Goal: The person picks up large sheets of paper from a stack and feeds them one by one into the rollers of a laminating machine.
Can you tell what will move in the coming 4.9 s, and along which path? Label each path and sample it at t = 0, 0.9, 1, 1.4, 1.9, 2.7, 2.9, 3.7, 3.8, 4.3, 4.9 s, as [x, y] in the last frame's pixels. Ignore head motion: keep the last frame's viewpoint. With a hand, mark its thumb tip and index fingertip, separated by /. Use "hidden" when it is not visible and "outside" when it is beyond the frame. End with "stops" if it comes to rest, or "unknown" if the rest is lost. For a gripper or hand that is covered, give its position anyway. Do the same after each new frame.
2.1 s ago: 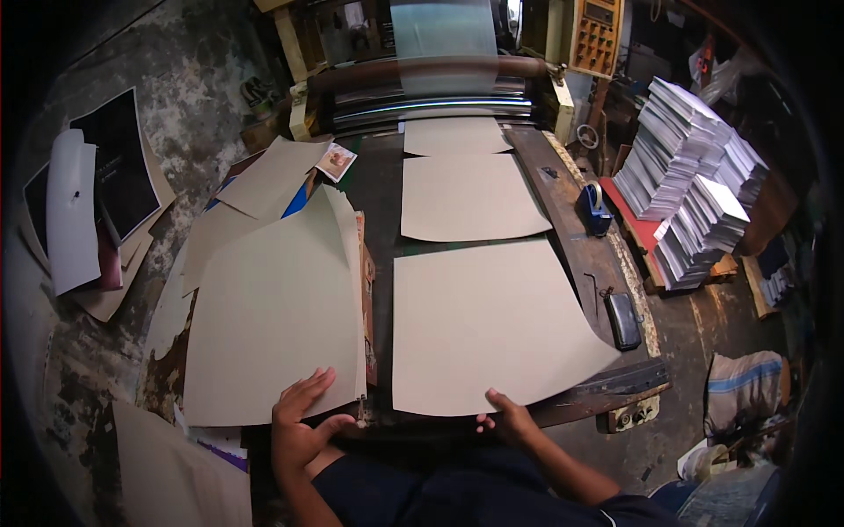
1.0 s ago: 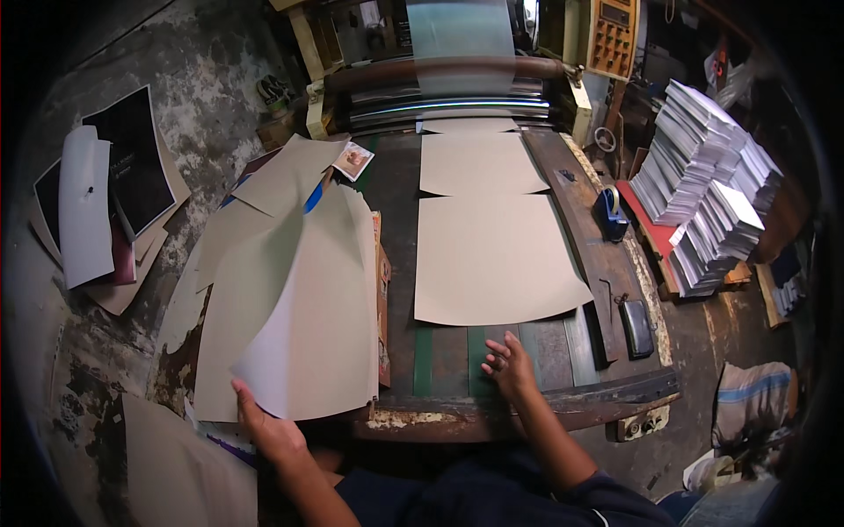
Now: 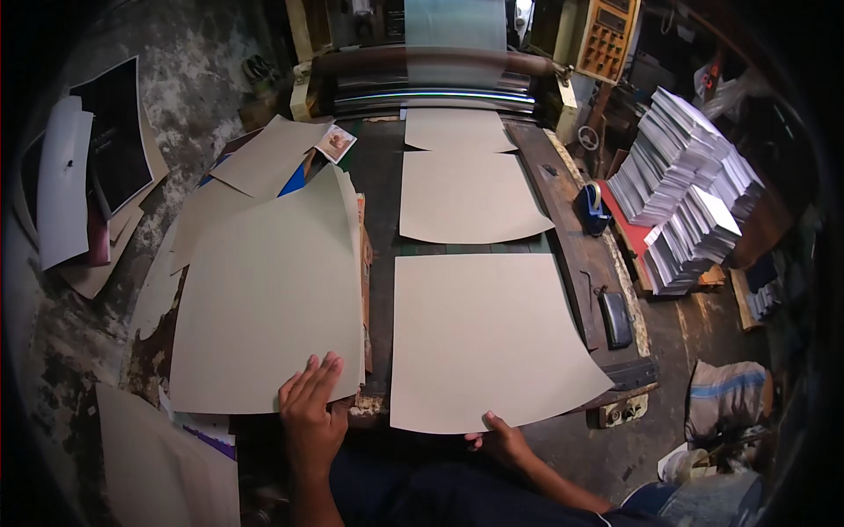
large beige paper sheet: [485, 340] [491, 257] [455, 120] stops
large beige paper sheet: [268, 300] [268, 300] [270, 291] [304, 268] [463, 308] [486, 298] [487, 286] [475, 211] stops
large beige paper sheet: hidden hidden hidden hidden [273, 293] [273, 293] [275, 290] [468, 323] [478, 343] [488, 349] [484, 305]
left hand: [356, 389]/[337, 362] [339, 378]/[333, 366] [334, 377]/[330, 366] [351, 397]/[350, 384] [371, 395]/[344, 356] [336, 381]/[334, 368] [314, 376]/[318, 370] [384, 412]/[359, 373] [362, 393]/[342, 364] [348, 387]/[337, 369] [328, 377]/[326, 364]
right hand: [490, 410]/[476, 418] [484, 320]/[472, 325] [482, 317]/[472, 320] [493, 319]/[473, 310] [494, 391]/[485, 404] [496, 367]/[483, 377] [490, 359]/[480, 359] [508, 390]/[495, 397] [504, 404]/[490, 417] [499, 424]/[484, 436] [508, 377]/[492, 379]

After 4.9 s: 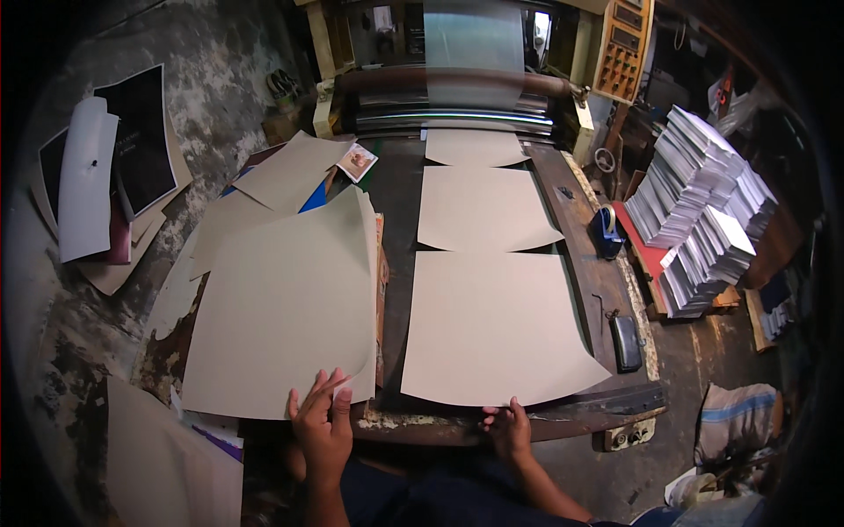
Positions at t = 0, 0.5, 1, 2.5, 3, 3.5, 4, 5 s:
large beige paper sheet: [493, 327] [472, 196] stops
large beige paper sheet: [283, 310] [398, 297] [483, 374] [492, 318] [479, 154] stops
large beige paper sheet: hidden [235, 341] [235, 341] [299, 305] [406, 303] [481, 367] [486, 382] [493, 301]
large beige paper sheet: hidden hidden hidden hidden [305, 336] [305, 336] [305, 336] [287, 299]
left hand: [338, 389]/[338, 377] [405, 452]/[403, 439] outside/[399, 496] [317, 369]/[329, 364] [402, 441]/[403, 443] outside/[567, 497] [621, 504]/[626, 471] [286, 373]/[303, 362]
right hand: [515, 398]/[499, 399] [533, 392]/[508, 378] [507, 440]/[496, 449] [506, 379]/[490, 385] [532, 380]/[494, 369] [516, 429]/[502, 436] [504, 448]/[490, 457] [513, 364]/[497, 368]

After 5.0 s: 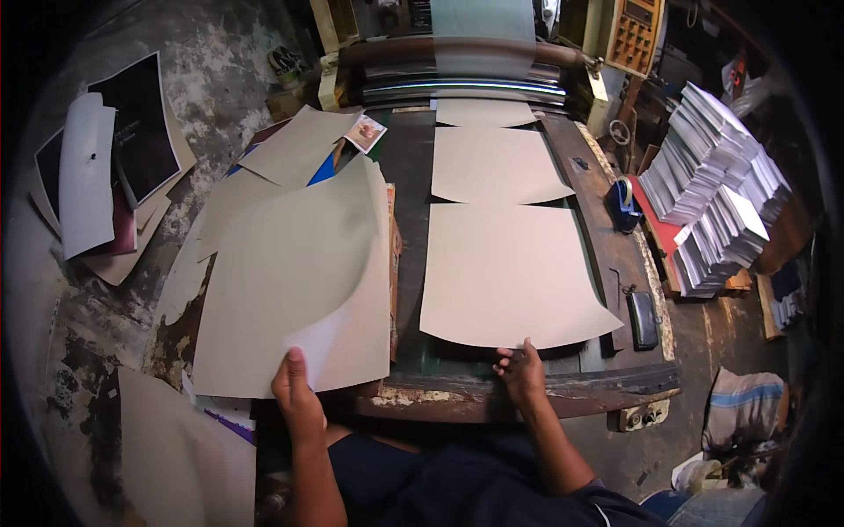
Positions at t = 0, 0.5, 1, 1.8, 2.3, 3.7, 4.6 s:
large beige paper sheet: [508, 274] [507, 205] [500, 110] stops
large beige paper sheet: [297, 277] [477, 291] [505, 340] [514, 315] [500, 117] stops
large beige paper sheet: hidden [298, 288] [298, 288] [298, 288] [298, 288] [439, 277] [506, 281]
large beige paper sheet: hidden hidden hidden hidden hidden [266, 296] [302, 284]
left hand: [297, 354]/[314, 341] [462, 495]/[480, 447] [477, 519]/[503, 480] outside outside/[423, 491] [412, 419]/[405, 399] [356, 363]/[353, 353]
right hand: [528, 339]/[511, 343] [533, 367]/[520, 367] [511, 417]/[499, 424] [517, 389]/[500, 393] [528, 525]/[439, 503] [498, 348]/[478, 348] [511, 333]/[495, 342]

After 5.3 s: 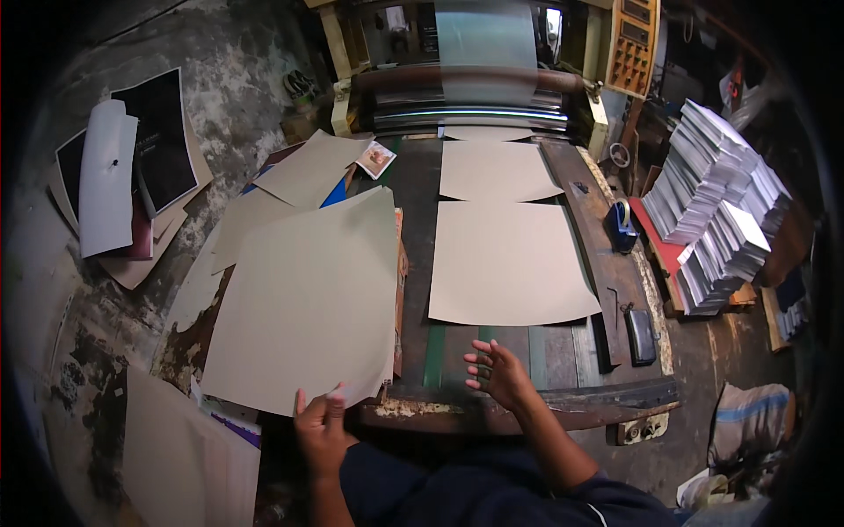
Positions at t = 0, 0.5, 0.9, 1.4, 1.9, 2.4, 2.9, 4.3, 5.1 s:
large beige paper sheet: [303, 303] [455, 314] [509, 358] [510, 315] [495, 229] [475, 149] stops
large beige paper sheet: hidden [273, 316] [273, 316] [309, 296] [464, 317] [511, 360] [538, 370] [524, 280] [500, 217]
large beige paper sheet: hidden hidden hidden hidden [318, 292] [318, 292] [318, 292] [329, 292] [478, 314]
left hand: [335, 394]/[338, 393] [412, 446]/[404, 417] [371, 402]/[360, 381] [315, 382]/[331, 374] [426, 464]/[417, 421] [370, 405]/[360, 381] [331, 393]/[326, 377] [344, 388]/[341, 378] [383, 407]/[370, 376]
right hand: [494, 342]/[475, 345] [513, 378]/[496, 382] [506, 428]/[493, 435] [520, 378]/[499, 386] [540, 385]/[516, 385] [516, 432]/[500, 439] [496, 449]/[475, 450] [449, 319]/[451, 292] [520, 389]/[505, 400]

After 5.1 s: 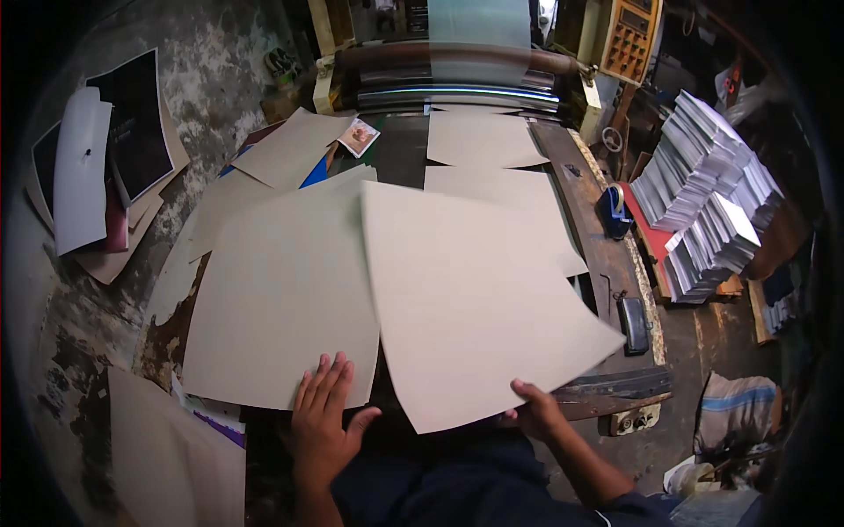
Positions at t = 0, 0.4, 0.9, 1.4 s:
large beige paper sheet: [475, 303] [512, 353] [473, 336] [479, 281]
large beige paper sheet: [281, 292] [281, 292] [236, 368] [469, 299]
left hand: [374, 406]/[359, 373] [363, 404]/[354, 379] [319, 401]/[327, 393] [431, 450]/[412, 401]
right hand: [516, 380]/[500, 391] [512, 429]/[494, 438] [534, 379]/[515, 381] [556, 368]/[538, 365]

